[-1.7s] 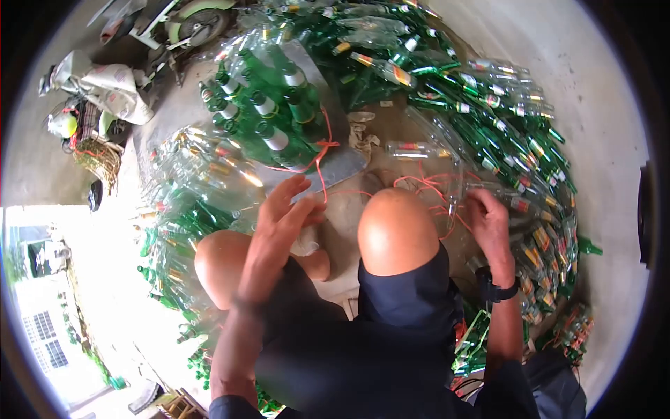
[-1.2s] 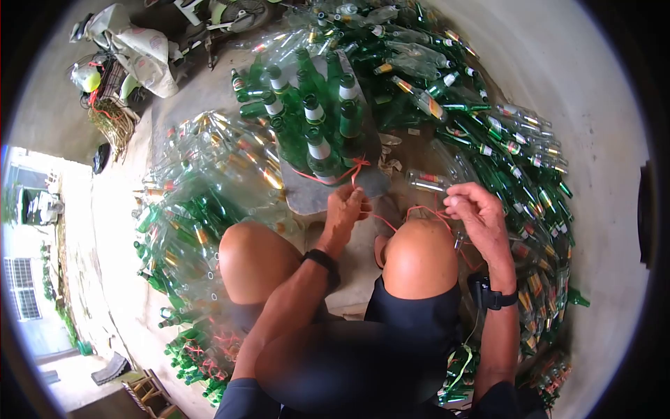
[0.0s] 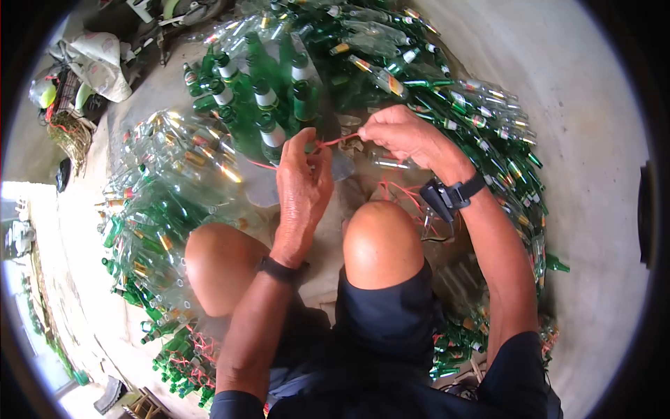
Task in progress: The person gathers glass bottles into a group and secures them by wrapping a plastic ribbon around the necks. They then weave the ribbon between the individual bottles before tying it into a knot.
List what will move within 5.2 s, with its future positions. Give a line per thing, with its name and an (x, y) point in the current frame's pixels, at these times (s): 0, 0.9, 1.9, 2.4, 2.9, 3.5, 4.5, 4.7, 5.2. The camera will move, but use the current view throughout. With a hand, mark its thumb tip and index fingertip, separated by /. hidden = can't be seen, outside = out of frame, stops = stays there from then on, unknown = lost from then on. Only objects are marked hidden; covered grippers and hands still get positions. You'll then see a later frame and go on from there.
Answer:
red plastic ribbon: (337, 140) (355, 146) (393, 132) (291, 89) (367, 143) (313, 100) (421, 165) (449, 155) (491, 153)
left hand: (329, 150)/(316, 133) (316, 111)/(289, 97) (313, 109)/(298, 98) (312, 111)/(297, 95) (312, 110)/(296, 94) (312, 136)/(295, 101) (337, 130)/(344, 127) (333, 128)/(339, 124) (334, 126)/(337, 122)
right hand: (363, 134)/(369, 141) (314, 99)/(323, 97) (314, 87)/(319, 83) (301, 71)/(303, 75) (331, 88)/(338, 92) (337, 111)/(340, 114) (471, 205)/(473, 214) (511, 180)/(511, 196) (566, 179)/(574, 202)

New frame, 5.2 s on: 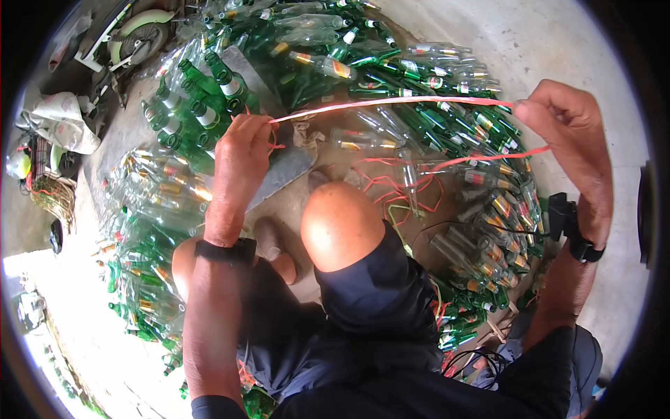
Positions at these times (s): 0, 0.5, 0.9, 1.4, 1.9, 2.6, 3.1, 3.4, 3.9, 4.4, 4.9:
red plastic ribbon: (393, 101) (345, 29) (215, 49) (148, 107) (164, 129) (171, 132) (179, 147) (193, 154) stops
left hand: (266, 126)/(270, 121) (250, 124)/(262, 121) (222, 141)/(238, 129) (200, 161)/(216, 149) (201, 164)/(215, 155) (193, 154)/(209, 152) (199, 156)/(211, 153) (250, 140)/(236, 131) (245, 115)/(231, 112) stops
right hand: (515, 107)/(534, 129) (534, 28)/(536, 53) outside (167, 49)/(175, 48) (164, 78)/(172, 72) (204, 54)/(218, 53) (236, 55)/(241, 61) (246, 57)/(249, 62) (253, 68)/(257, 72) (245, 79)/(255, 80) (254, 93)/(253, 90)

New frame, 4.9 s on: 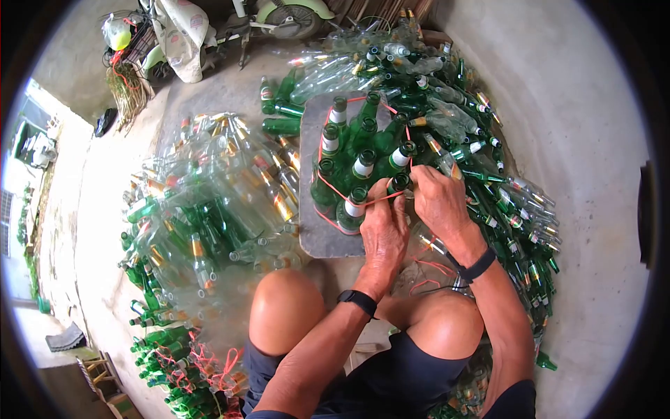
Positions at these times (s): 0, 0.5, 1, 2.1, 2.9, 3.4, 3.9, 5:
red plastic ribbon: (333, 189) (333, 188) (333, 189) (333, 187) (332, 188) (333, 187) (334, 188) (405, 258)
left hand: (399, 197)/(386, 180) (401, 196)/(388, 174) (399, 197)/(387, 177) (400, 205)/(394, 185) (398, 197)/(389, 181) (400, 198)/(389, 175) (399, 197)/(389, 177) (403, 200)/(408, 205)
right hand: (418, 179)/(420, 177) (415, 198)/(419, 199) (408, 200)/(414, 205) (396, 208)/(401, 206) (388, 174)/(397, 166) (397, 164)/(409, 164) (417, 180)/(419, 181) (417, 283)/(416, 282)

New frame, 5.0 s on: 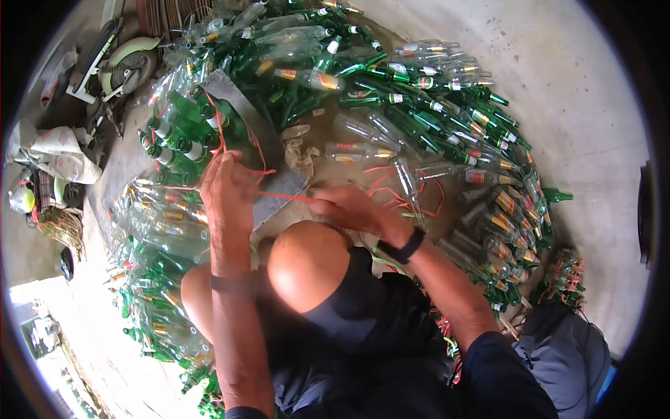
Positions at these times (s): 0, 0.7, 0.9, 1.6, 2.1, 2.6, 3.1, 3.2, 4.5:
red plastic ribbon: (277, 196) (333, 181) (332, 176) (281, 212) (275, 215) (271, 213) (263, 216) (260, 216) (214, 166)
clear glass bottle: (407, 182) (407, 182) (407, 182) (407, 182) (409, 185) (435, 181) (472, 200) (470, 202) hidden
left hand: (227, 154)/(238, 152) (234, 151)/(245, 149) (237, 150)/(246, 148) (230, 153)/(240, 153) (231, 155)/(238, 152) (231, 154)/(239, 152) (229, 155)/(237, 153) (228, 156)/(236, 154) (224, 175)/(237, 176)
right hand: (314, 208)/(319, 206) (426, 178)/(438, 182) (433, 163)/(448, 169) (429, 201)/(425, 194) (416, 235)/(423, 230) (455, 223)/(462, 228) (483, 219)/(488, 227) (480, 219)/(486, 226) (254, 131)/(233, 131)

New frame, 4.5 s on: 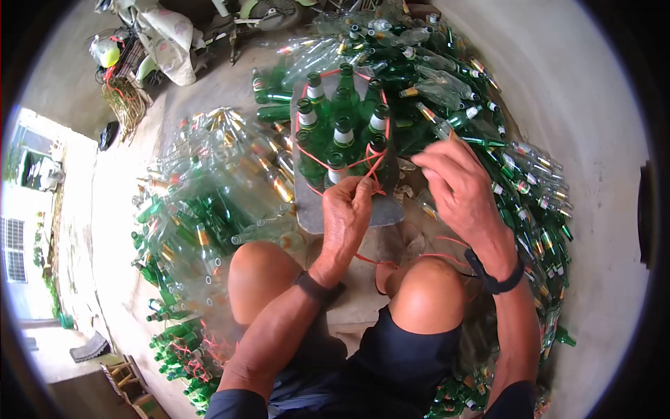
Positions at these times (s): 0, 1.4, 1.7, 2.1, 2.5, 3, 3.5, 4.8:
red plastic ribbon: (361, 162) (352, 158) (359, 152) (360, 148) (358, 149) (356, 150) stops
left hand: (368, 178)/(375, 185) (353, 171)/(369, 184) (362, 168)/(382, 184) (365, 164)/(385, 175) (364, 165)/(384, 175) (362, 162)/(381, 171) (366, 163)/(385, 172) (367, 158)/(384, 166)
right hand: (436, 168)/(424, 157) (351, 140)/(347, 139) (359, 128)/(353, 124) (373, 135)/(354, 116) (369, 136)/(342, 110) (357, 126)/(335, 110) (351, 127)/(330, 112) (344, 128)/(324, 114)

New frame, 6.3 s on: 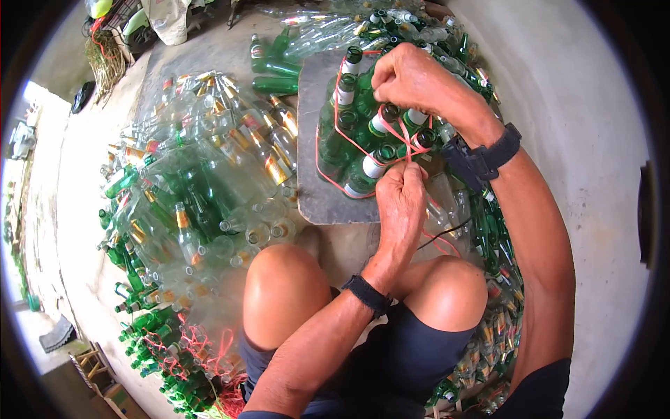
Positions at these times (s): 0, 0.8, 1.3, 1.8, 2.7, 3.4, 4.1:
red plastic ribbon: (406, 147) (398, 144) (398, 146) (402, 141) (397, 138) (375, 148) (360, 146)
left hand: (414, 167)/(425, 180) (398, 166)/(408, 182) (398, 173)/(399, 184) (391, 150)/(383, 157) (363, 134)/(358, 134) (358, 158)/(355, 160) (356, 148)/(353, 162)
right hand: (383, 96)/(385, 93) (419, 149)/(414, 138) (413, 145)/(413, 136) (411, 147)/(412, 141) (413, 146)/(410, 138) (412, 148)/(412, 144) (392, 135)/(371, 136)

